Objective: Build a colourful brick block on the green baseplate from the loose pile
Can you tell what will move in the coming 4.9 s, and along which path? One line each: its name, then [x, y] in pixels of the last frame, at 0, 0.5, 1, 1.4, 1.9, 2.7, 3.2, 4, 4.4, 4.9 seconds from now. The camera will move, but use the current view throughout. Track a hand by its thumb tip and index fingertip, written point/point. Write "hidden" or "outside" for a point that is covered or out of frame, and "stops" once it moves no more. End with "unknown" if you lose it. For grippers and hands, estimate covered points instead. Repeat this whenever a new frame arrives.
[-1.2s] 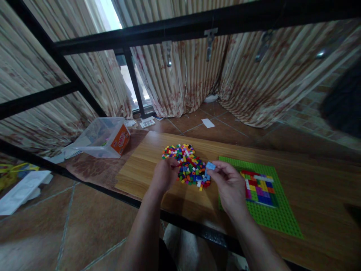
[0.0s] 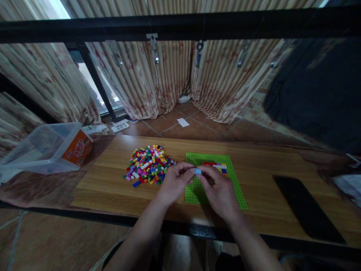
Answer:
light blue rectangular brick: [197, 172] [221, 164] [230, 163] [233, 163] [229, 166] [209, 167] [210, 166] [208, 167] [208, 168] hidden
left hand: [197, 170]/[196, 171] [203, 175]/[205, 174] [200, 174]/[201, 172] [203, 177]/[205, 175] [204, 179]/[207, 176] [205, 178]/[205, 168] [206, 180]/[207, 166] [207, 181]/[208, 167] [208, 182]/[207, 169] [183, 173]/[187, 170]
right hand: [199, 175]/[196, 170] [222, 166]/[222, 165] [232, 165]/[232, 164] [233, 166]/[233, 164] [229, 168]/[229, 167] [212, 168]/[209, 165] [217, 164]/[215, 160] [209, 163]/[209, 163] [208, 163]/[208, 164] [212, 163]/[213, 162]

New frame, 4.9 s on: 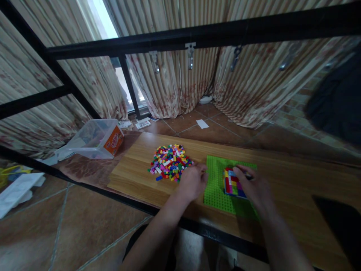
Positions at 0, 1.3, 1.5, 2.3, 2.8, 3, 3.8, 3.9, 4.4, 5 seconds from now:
left hand: [204, 174]/[208, 172] [211, 175]/[216, 172] [218, 173]/[223, 170] [228, 173]/[228, 174] [222, 170]/[227, 172] [222, 171]/[228, 170] [223, 184]/[228, 173] [222, 186]/[228, 174] [223, 186]/[225, 168] [227, 189]/[231, 170]
right hand: [236, 169]/[236, 168] [253, 165]/[250, 164] [252, 166]/[249, 165] [254, 168]/[249, 167] [253, 170]/[243, 165] [246, 177]/[230, 169] [241, 181]/[226, 172] [241, 181]/[227, 172] [251, 175]/[243, 166] [244, 173]/[239, 169]

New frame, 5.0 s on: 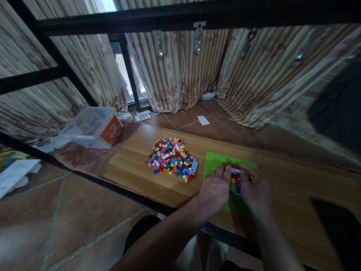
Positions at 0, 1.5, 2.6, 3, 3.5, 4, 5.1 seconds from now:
left hand: [224, 185]/[230, 167] [168, 154]/[169, 154] [178, 146]/[182, 139] [177, 148]/[181, 143] [175, 150]/[179, 144] [173, 149]/[179, 143] [194, 158]/[188, 159]
right hand: [243, 171]/[238, 167] [237, 168]/[233, 165] [238, 162]/[234, 160] [239, 163]/[234, 160] [238, 162]/[233, 160] [238, 162]/[233, 160] [200, 157]/[196, 157]

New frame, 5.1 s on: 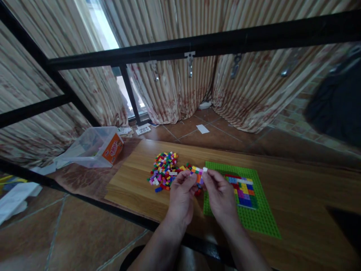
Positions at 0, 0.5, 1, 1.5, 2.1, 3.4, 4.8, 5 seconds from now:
small white brick: [205, 170] [200, 171] [195, 172] [191, 172] [192, 172] [193, 172] hidden hidden
left hand: [197, 175]/[191, 175] [190, 171]/[190, 183] [184, 170]/[188, 183] [183, 169]/[190, 179] [187, 169]/[193, 179] [188, 168]/[195, 176] [165, 157]/[174, 160] [165, 156]/[174, 159]
right hand: [204, 173]/[200, 172] [194, 174]/[191, 184] [193, 173]/[188, 181] [199, 171]/[193, 176] [195, 167]/[192, 176] [199, 165]/[193, 174] [185, 162]/[180, 160] [187, 162]/[182, 161]

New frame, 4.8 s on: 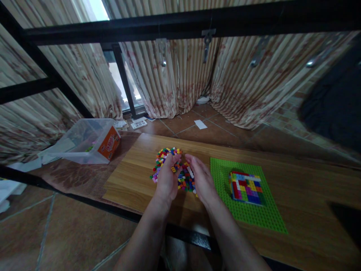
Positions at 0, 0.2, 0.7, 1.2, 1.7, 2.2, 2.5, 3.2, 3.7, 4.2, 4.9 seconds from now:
small light blue brick: hidden hidden hidden [178, 172] [191, 165] [215, 169] [266, 177] [254, 180] [270, 183] [262, 182] [258, 179]
left hand: [171, 153]/[180, 156] [171, 152]/[180, 155] [162, 150]/[170, 153] [147, 157]/[147, 156] [155, 173]/[157, 175] [154, 171]/[155, 169] [170, 163]/[172, 159] [230, 193]/[233, 187] [233, 193]/[237, 187] [230, 193]/[234, 187] [229, 193]/[232, 187]
right hand: [193, 158]/[186, 156] [195, 158]/[188, 157] [179, 180]/[177, 177] [182, 173]/[180, 174] [195, 169]/[190, 165] [214, 173]/[213, 166] [263, 179]/[258, 175] [252, 182]/[250, 177] [267, 185]/[262, 181] [263, 184]/[258, 178] [258, 177]/[256, 170]

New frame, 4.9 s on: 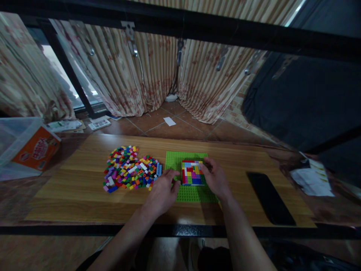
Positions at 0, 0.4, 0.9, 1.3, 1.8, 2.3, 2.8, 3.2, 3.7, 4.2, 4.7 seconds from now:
long light blue brick: [160, 170] [160, 170] [160, 170] [160, 170] [160, 170] [160, 171] [160, 169] [162, 173] [188, 169] [198, 169] [199, 171]
left hand: [177, 182]/[181, 176] [177, 183]/[181, 177] [177, 184]/[182, 178] [168, 182]/[173, 178] [139, 165]/[143, 160] [142, 171]/[147, 167] [145, 171]/[149, 168] [162, 173]/[164, 168] [182, 176]/[184, 167] [200, 187]/[202, 172] [198, 187]/[201, 170]
right hand: [201, 164]/[202, 159] [201, 164]/[201, 160] [200, 164]/[199, 162] [209, 161]/[205, 162] [184, 169]/[180, 166] [162, 178]/[153, 164] [157, 177]/[155, 161] [161, 182]/[160, 163] [190, 174]/[190, 168] [199, 172]/[201, 166] [205, 167]/[205, 165]

